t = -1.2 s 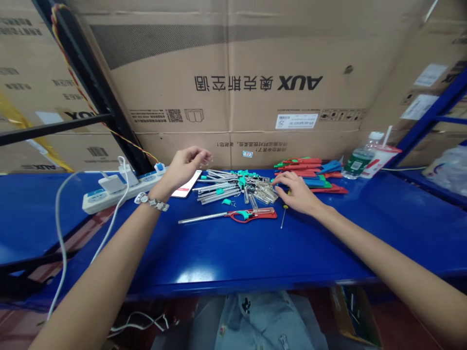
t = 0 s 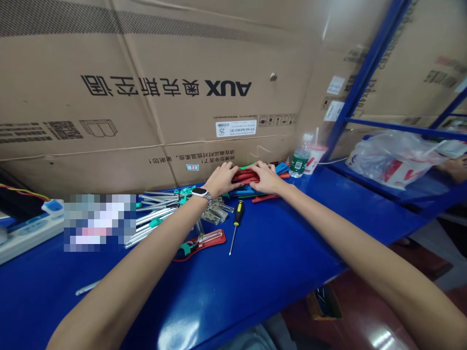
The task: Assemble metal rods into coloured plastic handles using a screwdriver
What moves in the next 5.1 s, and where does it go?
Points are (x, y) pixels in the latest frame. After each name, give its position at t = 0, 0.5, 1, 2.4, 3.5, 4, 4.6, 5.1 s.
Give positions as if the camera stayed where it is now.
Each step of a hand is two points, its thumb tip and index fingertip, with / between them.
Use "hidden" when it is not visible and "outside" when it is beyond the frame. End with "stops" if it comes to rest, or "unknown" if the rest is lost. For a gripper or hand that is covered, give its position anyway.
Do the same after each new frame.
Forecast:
red handle with metal rod and green trigger: (187, 250) (187, 250) (187, 250) (185, 248) (188, 246) (185, 248) (187, 236) (158, 242)
red plastic handle cover: (246, 175) (237, 176) (187, 230) (195, 244) (202, 245) (194, 249) (196, 238) (165, 256)
left hand: (242, 184)/(239, 175) (230, 180)/(230, 178) (178, 233)/(184, 225) (156, 260)/(171, 252) (193, 257)/(191, 246) (193, 259)/(190, 245) (156, 230)/(136, 271) (147, 220)/(171, 223)
right hand: (252, 182)/(245, 170) (245, 176)/(234, 172) (199, 237)/(187, 221) (200, 253)/(195, 240) (208, 249)/(211, 241) (196, 256)/(196, 241) (203, 239)/(208, 236) (160, 270)/(171, 254)

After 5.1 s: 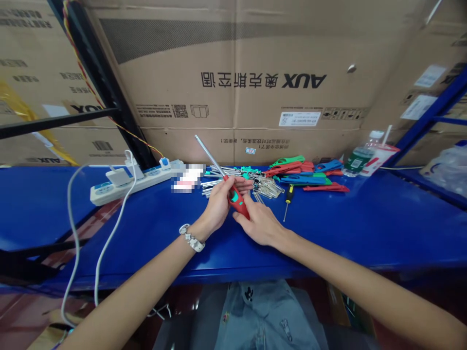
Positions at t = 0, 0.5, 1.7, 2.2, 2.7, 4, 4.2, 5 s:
red handle with metal rod and green trigger: (233, 194) (212, 189) (223, 195) (223, 197) (238, 197) (249, 189) stops
red plastic handle cover: (239, 204) (212, 213) hidden hidden hidden (241, 194) stops
small green plastic collar: (232, 197) (229, 196) (275, 175) (268, 178) (246, 192) (265, 180) (266, 180) (264, 183)
left hand: (236, 174)/(246, 182) (225, 170)/(224, 177) (236, 196)/(232, 201) (236, 196)/(233, 201) (241, 201)/(242, 182) (241, 199)/(236, 201) stops
right hand: (235, 213)/(238, 206) (231, 198)/(234, 195) (275, 169)/(270, 173) (266, 176)/(268, 178) (241, 189)/(248, 191) (264, 168)/(269, 185) (266, 166)/(272, 190) (261, 169)/(266, 193)

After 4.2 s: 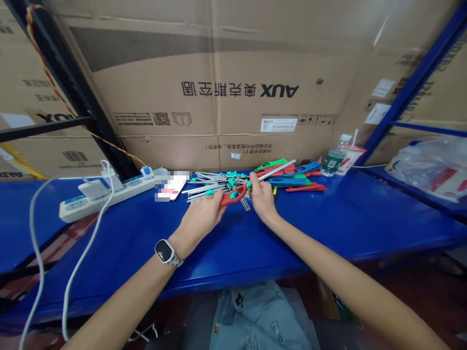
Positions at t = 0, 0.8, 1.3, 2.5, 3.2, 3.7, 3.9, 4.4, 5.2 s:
red handle with metal rod and green trigger: (233, 195) (234, 198) (233, 198) (229, 218) (229, 221) (213, 221) (213, 221) (220, 217) (221, 217)
red plastic handle cover: (227, 199) (227, 203) (226, 203) (236, 218) (237, 220) (227, 220) (227, 220) (230, 215) (230, 214)
black and yellow screwdriver: (275, 193) (275, 193) (275, 193) (275, 193) (270, 191) (239, 175) (235, 182) (248, 179) (244, 179)
small green plastic collar: (249, 185) (247, 188) (245, 189) hidden hidden (194, 225) (194, 225) hidden hidden
left hand: (224, 205)/(222, 204) (226, 206)/(224, 206) (227, 208)/(226, 208) (232, 205)/(224, 218) (240, 212)/(237, 217) (214, 192)/(210, 201) (215, 194)/(212, 202) (232, 220)/(224, 215) (229, 203)/(229, 206)
right hand: (248, 172)/(256, 194) (244, 174)/(250, 198) (244, 172)/(231, 189) (234, 212)/(230, 203) (262, 193)/(264, 176) (234, 178)/(239, 177) (232, 187)/(236, 185) (242, 179)/(248, 178) (238, 179)/(244, 179)

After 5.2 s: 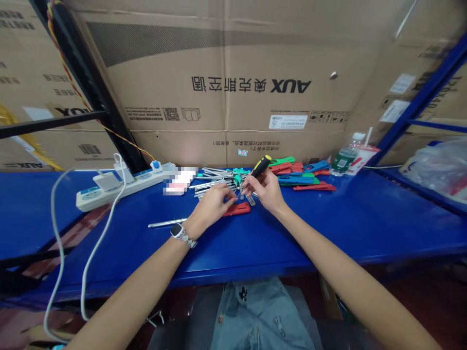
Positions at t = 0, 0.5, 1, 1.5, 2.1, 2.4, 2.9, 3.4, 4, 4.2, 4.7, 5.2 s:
black and yellow screwdriver: (257, 172) (257, 171) (252, 175) (251, 172) (250, 174) (252, 172) (249, 175) (257, 176) (272, 174) (263, 174) (249, 175) (253, 175)
left hand: (236, 198)/(236, 201) (247, 211)/(242, 204) (245, 211)/(241, 204) (255, 166)/(247, 163) (260, 162)/(253, 157) (261, 164)/(256, 166) (261, 161)/(256, 163) (247, 190)/(242, 192) (249, 213)/(239, 211) stops
right hand: (246, 174)/(251, 174) (244, 178)/(254, 178) (241, 181)/(249, 182) (237, 186)/(253, 184) (239, 183)/(249, 185) (238, 184)/(245, 181) (235, 188)/(248, 184) (242, 185)/(247, 182) (244, 179)/(247, 184) (245, 181)/(246, 185) stops

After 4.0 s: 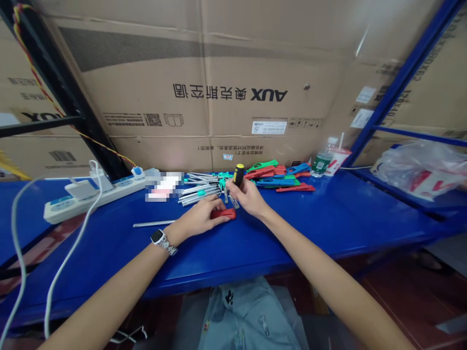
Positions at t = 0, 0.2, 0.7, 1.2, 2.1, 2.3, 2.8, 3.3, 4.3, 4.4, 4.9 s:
black and yellow screwdriver: (238, 181) (230, 181) (226, 182) (227, 180) (235, 181) (238, 178) (237, 182) (235, 182) (232, 182) (235, 182) (232, 183)
right hand: (224, 184)/(228, 189) (224, 186)/(228, 190) (222, 190)/(224, 190) (224, 190)/(225, 188) (222, 190)/(237, 186) (226, 186)/(228, 184) (219, 193)/(230, 189) (223, 189)/(230, 188) (227, 193)/(226, 191) stops

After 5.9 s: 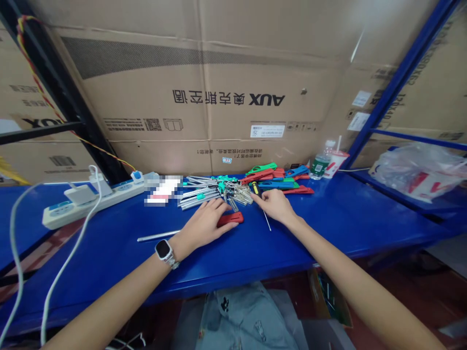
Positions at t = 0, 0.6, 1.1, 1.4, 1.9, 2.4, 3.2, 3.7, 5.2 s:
red handle with metal rod and green trigger: (221, 221) (219, 214) (222, 176) (228, 165) (225, 170) (223, 174) (218, 174) (218, 174) hidden
red plastic handle cover: (229, 219) (232, 211) (235, 177) (236, 166) (233, 172) (230, 175) hidden hidden hidden
small green plastic collar: hidden hidden (211, 176) (219, 168) (218, 174) (216, 176) hidden hidden hidden
red plastic handle shell: hidden hidden hidden hidden hidden hidden (256, 174) (257, 170) (220, 214)
left hand: (238, 223)/(231, 214) (229, 218)/(231, 209) (216, 180)/(222, 166) (201, 167)/(203, 167) (206, 178)/(204, 184) (209, 177)/(205, 181) (250, 180)/(248, 177) (245, 173)/(249, 169) (212, 207)/(212, 203)
right hand: (249, 193)/(264, 206) (252, 190)/(259, 196) (236, 183)/(240, 181) (236, 168)/(238, 167) (235, 174)/(236, 172) (233, 172)/(229, 173) (263, 176)/(257, 170) (262, 174)/(259, 169) (229, 202)/(226, 208)

